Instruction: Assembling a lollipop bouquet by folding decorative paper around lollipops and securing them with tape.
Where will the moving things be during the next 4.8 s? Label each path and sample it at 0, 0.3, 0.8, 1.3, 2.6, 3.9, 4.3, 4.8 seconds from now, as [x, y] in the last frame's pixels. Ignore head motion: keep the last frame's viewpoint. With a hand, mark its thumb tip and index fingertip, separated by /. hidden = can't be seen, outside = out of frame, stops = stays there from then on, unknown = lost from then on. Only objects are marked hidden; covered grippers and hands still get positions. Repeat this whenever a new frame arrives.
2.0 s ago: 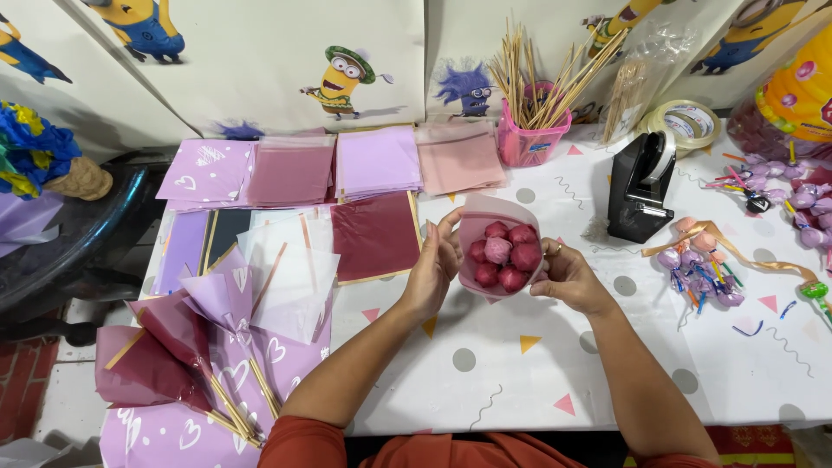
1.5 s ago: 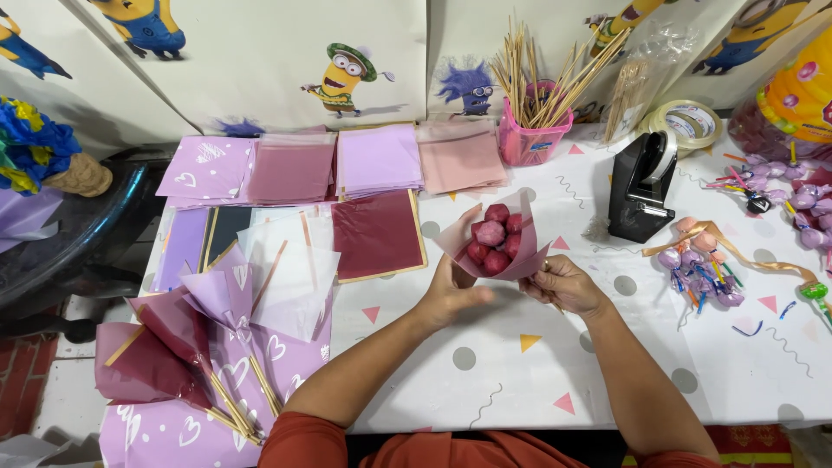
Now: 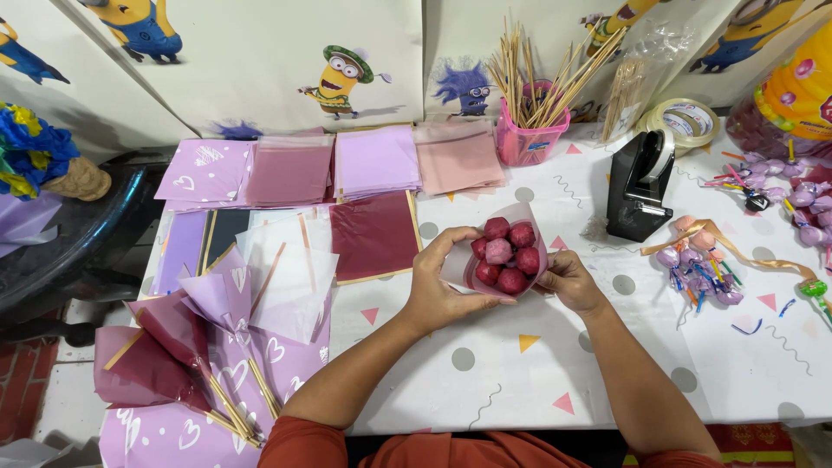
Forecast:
lollipop bouquet in translucent pink wrap: [502, 256] [497, 257] [492, 260] [490, 264] [491, 259] [493, 256] [490, 253] [475, 229]
left hand: [508, 299]/[480, 237] [505, 302]/[475, 244] [464, 249]/[471, 242] [467, 258]/[465, 250] [477, 260]/[466, 250] [472, 253]/[477, 223] [454, 227]/[472, 215] [400, 228]/[456, 208]
right hand: [538, 276]/[533, 285] [535, 273]/[531, 282] [532, 276]/[528, 288] [529, 277]/[529, 291] [526, 271]/[526, 287] [530, 268]/[533, 285] [530, 268]/[526, 283] [518, 256]/[521, 246]

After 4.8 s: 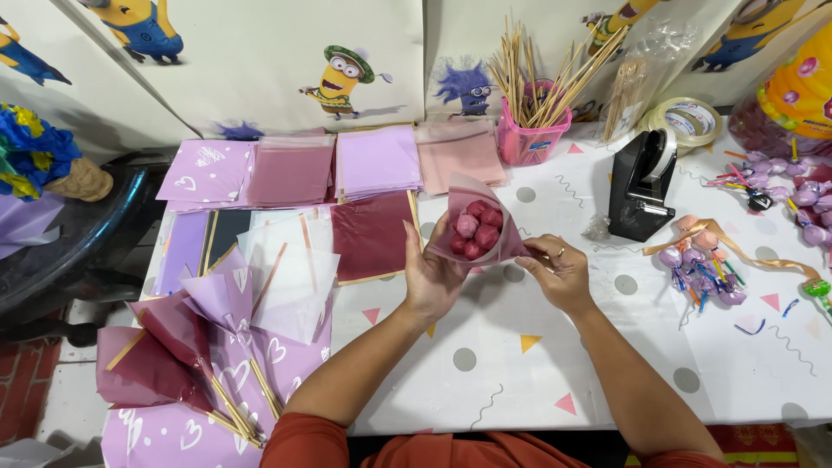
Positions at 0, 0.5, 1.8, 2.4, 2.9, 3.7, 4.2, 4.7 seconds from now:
lollipop bouquet in translucent pink wrap: [477, 230] [474, 231] [498, 218] [473, 235] [475, 235] [483, 213] [480, 214] [475, 216]
left hand: [402, 228]/[458, 208] [510, 279]/[425, 205] [456, 252]/[449, 197] [498, 271]/[450, 202] [495, 262]/[460, 211] [405, 256]/[398, 232] [361, 233]/[348, 206] [370, 239]/[362, 203]
right hand: [520, 257]/[523, 247] [514, 256]/[519, 249] [533, 251]/[531, 273] [512, 269]/[514, 281] [508, 269]/[510, 281] [507, 251]/[509, 242] [503, 254]/[507, 242] [502, 258]/[505, 246]

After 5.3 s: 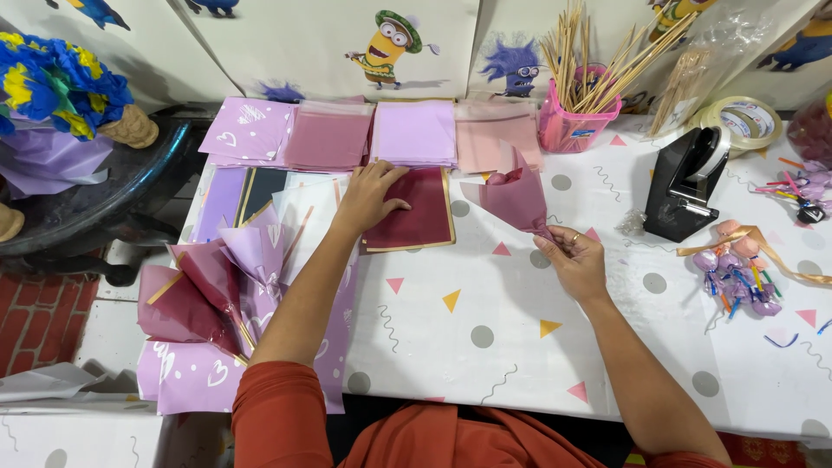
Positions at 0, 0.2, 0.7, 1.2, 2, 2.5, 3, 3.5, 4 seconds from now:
lollipop bouquet in translucent pink wrap: [515, 196] [515, 195] [515, 197] [524, 191] [502, 204] [495, 213] [508, 211] [509, 213] [495, 217]
burgundy paper sheet with gold border: [408, 208] [409, 208] [417, 217] [435, 175] [491, 186] [501, 197] [509, 202] [517, 207] [502, 215]
left hand: [407, 207]/[406, 171] [406, 207]/[405, 175] [405, 196]/[412, 184] [407, 171]/[409, 177] [490, 216]/[504, 207] [500, 235]/[509, 217] [501, 243]/[506, 214] [501, 267]/[506, 253] [477, 230]/[486, 219]
right hand: [537, 239]/[541, 230] [537, 239]/[540, 229] [536, 239]/[540, 229] [544, 237]/[550, 225] [532, 251]/[540, 247] [531, 254]/[540, 250] [534, 251]/[545, 246] [542, 254]/[552, 248] [534, 257]/[542, 251]

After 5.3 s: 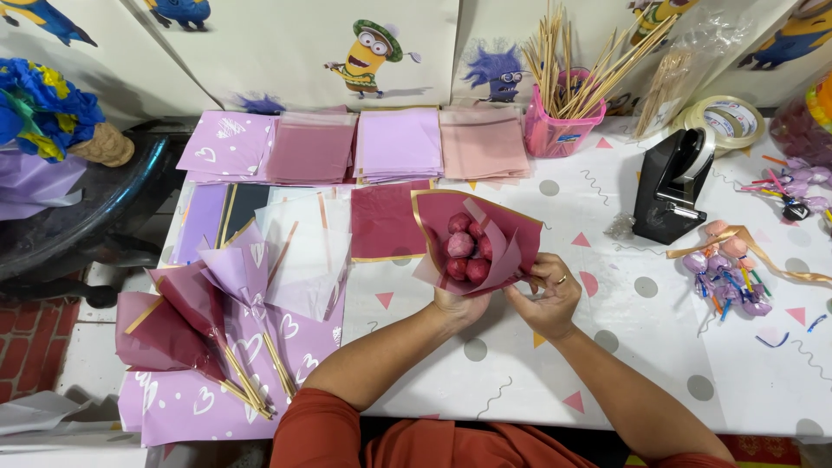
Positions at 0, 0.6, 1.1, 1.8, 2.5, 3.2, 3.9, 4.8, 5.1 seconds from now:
lollipop bouquet in translucent pink wrap: [472, 250] [478, 239] [486, 231] [480, 235] [481, 236] [481, 234] [484, 237] [484, 230] [478, 231]
left hand: [426, 225]/[461, 236] [412, 215]/[457, 241] [511, 296]/[492, 261] [526, 290]/[496, 265] [534, 285]/[499, 269] [531, 274]/[512, 257] [530, 287]/[512, 268] [519, 275]/[510, 256] [506, 252]/[502, 254]
right hand: [502, 280]/[523, 272] [521, 267]/[528, 264] [528, 263]/[537, 262] [525, 270]/[541, 244] [527, 265]/[537, 246] [507, 276]/[532, 259] [518, 271]/[530, 265] [520, 258]/[530, 250] [511, 259]/[517, 251]

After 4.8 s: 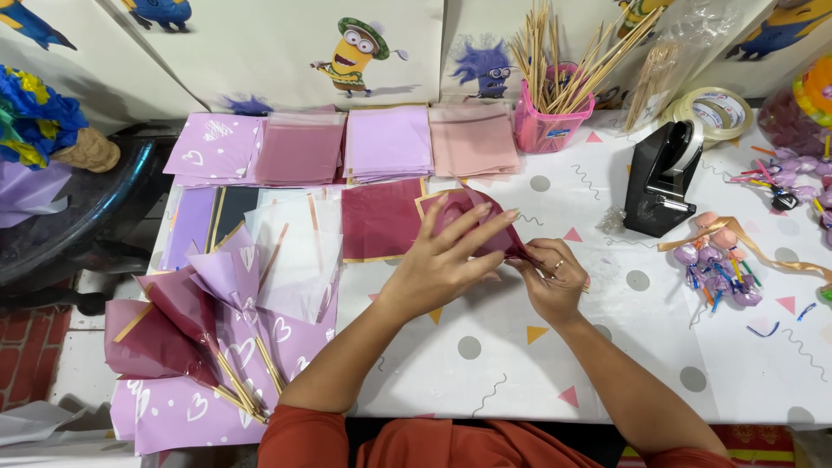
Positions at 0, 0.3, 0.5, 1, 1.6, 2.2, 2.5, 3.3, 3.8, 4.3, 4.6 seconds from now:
lollipop bouquet in translucent pink wrap: [476, 229] [470, 229] [464, 232] [454, 243] [448, 253] [447, 253] [446, 253] [463, 250] [461, 250] [452, 245] [441, 249]
burgundy paper sheet with gold border: [471, 227] [466, 229] [462, 232] [451, 243] [446, 253] [444, 253] [444, 253] [466, 252] [466, 252] [456, 247] [438, 250]
left hand: [510, 273]/[501, 255] [498, 250]/[494, 252] [490, 256]/[487, 253] [486, 261]/[492, 251] [482, 267]/[487, 259] [479, 267]/[488, 264] [478, 266]/[490, 264] [478, 272]/[480, 270] [437, 214]/[442, 204] [414, 196]/[413, 179] [486, 261]/[493, 254]
right hand: [513, 255]/[522, 247] [504, 257]/[510, 249] [500, 259]/[505, 252] [496, 262]/[500, 261] [493, 266]/[494, 267] [496, 265]/[496, 269] [492, 278]/[495, 268] [508, 256]/[504, 258] [525, 256]/[518, 262] [513, 257]/[507, 261] [498, 258]/[496, 265]

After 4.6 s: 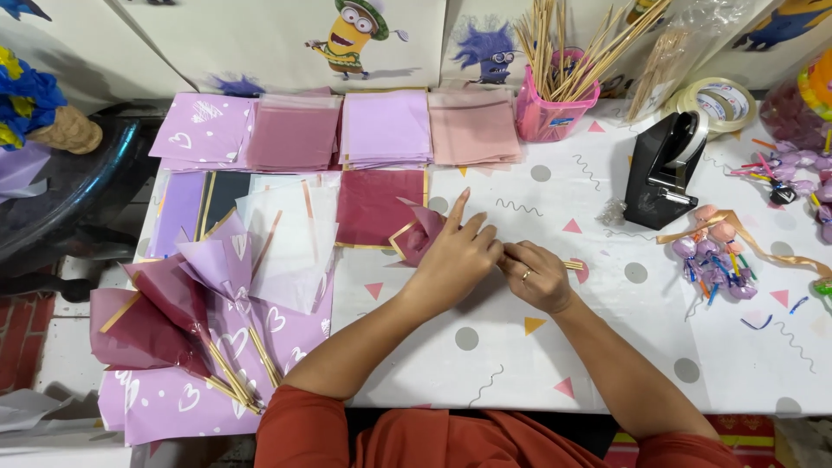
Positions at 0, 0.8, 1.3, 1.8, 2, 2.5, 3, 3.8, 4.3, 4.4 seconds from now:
strip of clear tape: hidden hidden hidden hidden hidden hidden hidden [682, 193] [665, 233] [658, 238]
left hand: [487, 253]/[496, 245] [479, 261]/[488, 244] [482, 258]/[492, 247] [478, 260]/[493, 247] [479, 258]/[493, 250] [476, 257]/[494, 248] [465, 244]/[482, 253] [463, 246]/[477, 255] [475, 254]/[483, 251] [475, 255]/[484, 251]
right hand: [500, 250]/[499, 257] [498, 249]/[499, 257] [500, 249]/[499, 255] [502, 249]/[500, 253] [501, 250]/[499, 251] [509, 248]/[499, 248] [678, 193]/[689, 180] [691, 182]/[700, 190] [675, 221]/[676, 230] [671, 223]/[671, 231]

